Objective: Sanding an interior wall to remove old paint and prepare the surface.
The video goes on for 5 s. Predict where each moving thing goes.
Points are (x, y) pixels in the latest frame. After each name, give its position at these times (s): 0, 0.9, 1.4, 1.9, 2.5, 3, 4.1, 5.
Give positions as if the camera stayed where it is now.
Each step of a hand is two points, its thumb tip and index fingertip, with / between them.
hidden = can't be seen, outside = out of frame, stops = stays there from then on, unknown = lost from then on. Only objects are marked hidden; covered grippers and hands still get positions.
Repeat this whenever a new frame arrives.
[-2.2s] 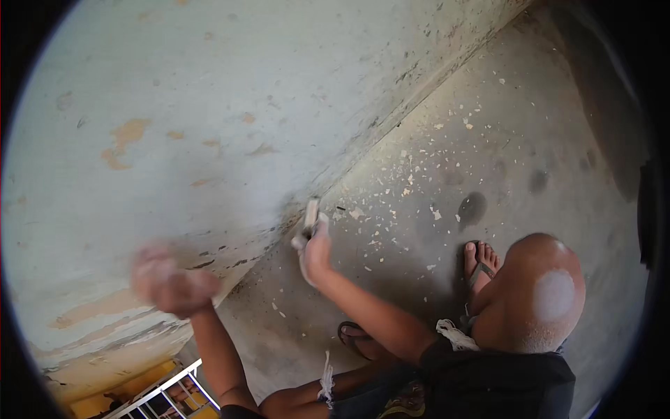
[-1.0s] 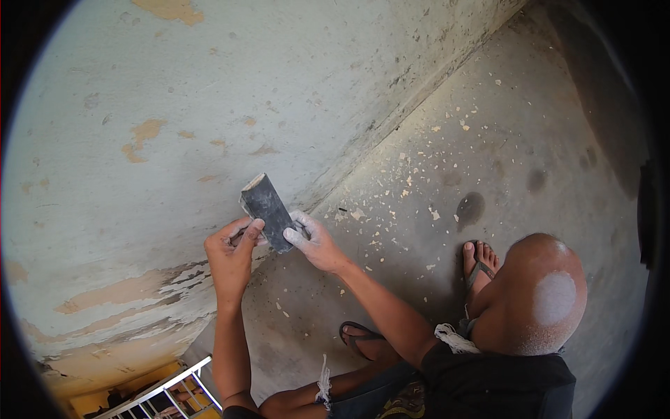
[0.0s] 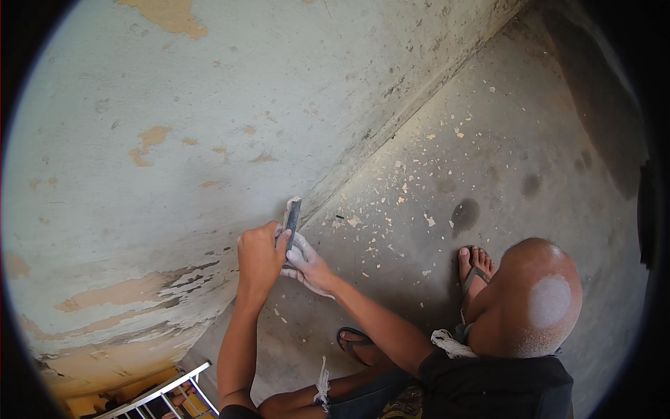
wooden sanding block wrapped in dark sandpaper: (291, 223) (303, 223) (318, 216) (314, 210) (323, 195) (311, 218) (320, 204) (319, 207)
left hand: (287, 233)/(278, 236) (293, 226)/(286, 226) (290, 220)/(289, 209) (162, 242)/(157, 221) (138, 230)/(101, 226) (139, 231)/(102, 228) (269, 217)/(275, 195) (267, 210)/(272, 190)
right hand: (287, 252)/(283, 233) (294, 244)/(303, 231) (308, 233)/(310, 222) (311, 219)/(311, 209) (319, 207)/(316, 198) (310, 224)/(308, 218) (316, 214)/(313, 206) (314, 219)/(316, 212)

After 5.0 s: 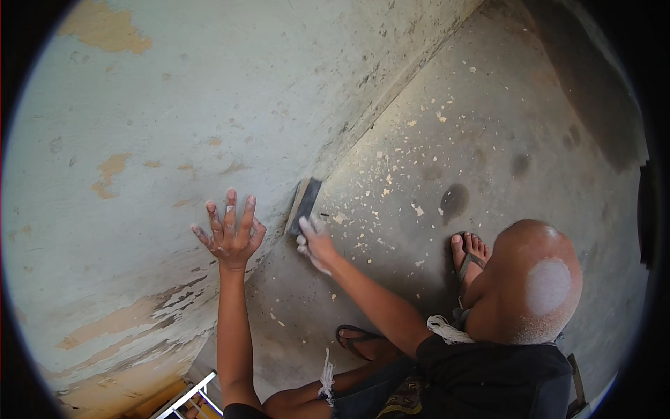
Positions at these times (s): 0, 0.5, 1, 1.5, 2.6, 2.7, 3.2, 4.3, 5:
wooden sanding block wrapped in dark sandpaper: (303, 207) (321, 178) (329, 165) (320, 178) (311, 180) (291, 212) (291, 209) (297, 207) (326, 173)
right hand: (298, 220)/(300, 212) (317, 192)/(314, 185) (324, 179)/(319, 171) (315, 192)/(313, 187) (300, 206)/(300, 199) (292, 220)/(291, 213) (287, 222)/(285, 214) (295, 216)/(298, 210) (320, 184)/(321, 178)

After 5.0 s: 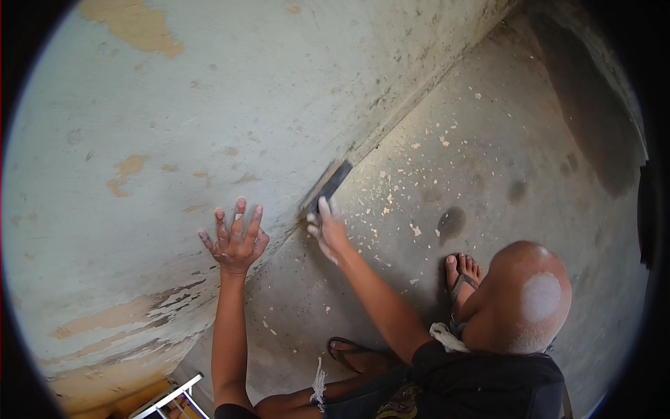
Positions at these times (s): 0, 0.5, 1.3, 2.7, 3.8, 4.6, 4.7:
wooden sanding block wrapped in dark sandpaper: (327, 189) (310, 204) (318, 197) (342, 171) (317, 200) (319, 200) (326, 185)
right hand: (320, 200)/(321, 193) (305, 219)/(304, 211) (315, 210)/(312, 205) (337, 185)/(332, 178) (313, 212)/(312, 205) (318, 210)/(314, 207) (322, 200)/(317, 196)

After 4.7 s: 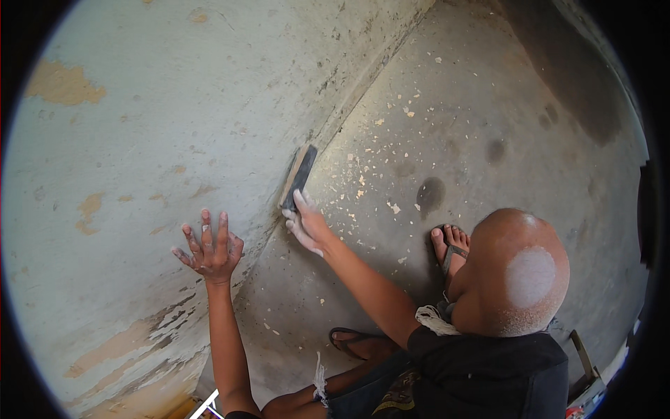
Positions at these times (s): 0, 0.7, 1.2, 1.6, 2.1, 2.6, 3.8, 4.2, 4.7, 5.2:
wooden sanding block wrapped in dark sandpaper: (298, 178) (278, 195) (297, 167) (297, 156) (286, 174) (282, 174) (300, 150) (299, 168) (290, 191) (294, 184)
right hand: (296, 193)/(291, 190) (280, 206)/(278, 201) (292, 187)/(289, 181) (291, 178)/(288, 172) (282, 192)/(286, 186) (281, 188)/(288, 182) (295, 172)/(295, 166) (294, 189)/(293, 185) (290, 202)/(289, 199) (293, 196)/(292, 195)

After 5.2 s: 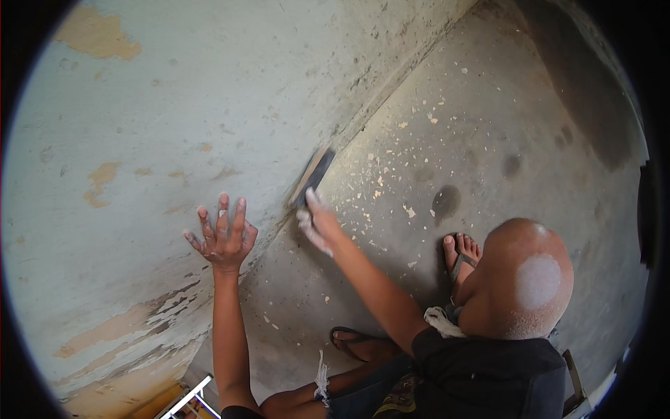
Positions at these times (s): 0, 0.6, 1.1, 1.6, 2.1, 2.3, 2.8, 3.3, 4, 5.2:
wooden sanding block wrapped in dark sandpaper: (311, 178) (319, 174) (314, 185) (309, 193) (323, 174) (316, 182) (307, 196) (308, 190) (297, 205) (269, 225)
right hand: (309, 190)/(307, 189) (315, 188)/(311, 189) (313, 194)/(310, 187) (310, 201)/(306, 198) (321, 185)/(317, 183) (314, 195)/(309, 194) (306, 205)/(306, 199) (310, 197)/(307, 190) (299, 211)/(299, 206) (267, 233)/(273, 226)

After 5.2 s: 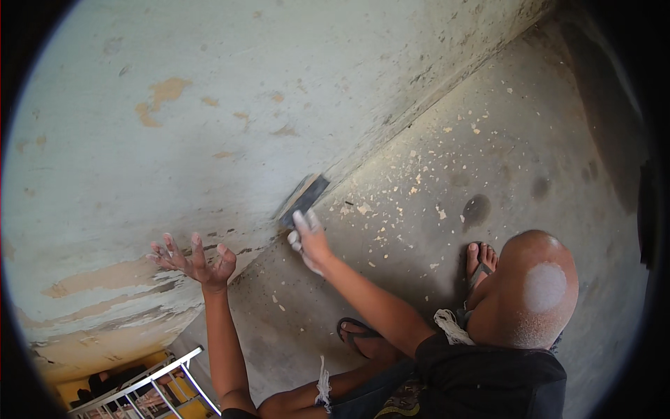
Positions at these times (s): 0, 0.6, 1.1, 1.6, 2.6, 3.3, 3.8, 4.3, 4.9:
wooden sanding block wrapped in dark sandpaper: (301, 202) (319, 188) (302, 204) (317, 188) (287, 218) (307, 201) (315, 194) stops
left hand: (215, 245)/(195, 233) (195, 236)/(159, 224) (242, 219)/(206, 208) (254, 214)/(227, 193) stops
right hand: (299, 209)/(304, 204) (313, 201)/(314, 198) (300, 210)/(302, 203) (305, 202)/(304, 201) (279, 231)/(276, 226) (300, 211)/(299, 206) (310, 205)/(312, 198) (310, 202)/(309, 197) (308, 199)/(311, 192)

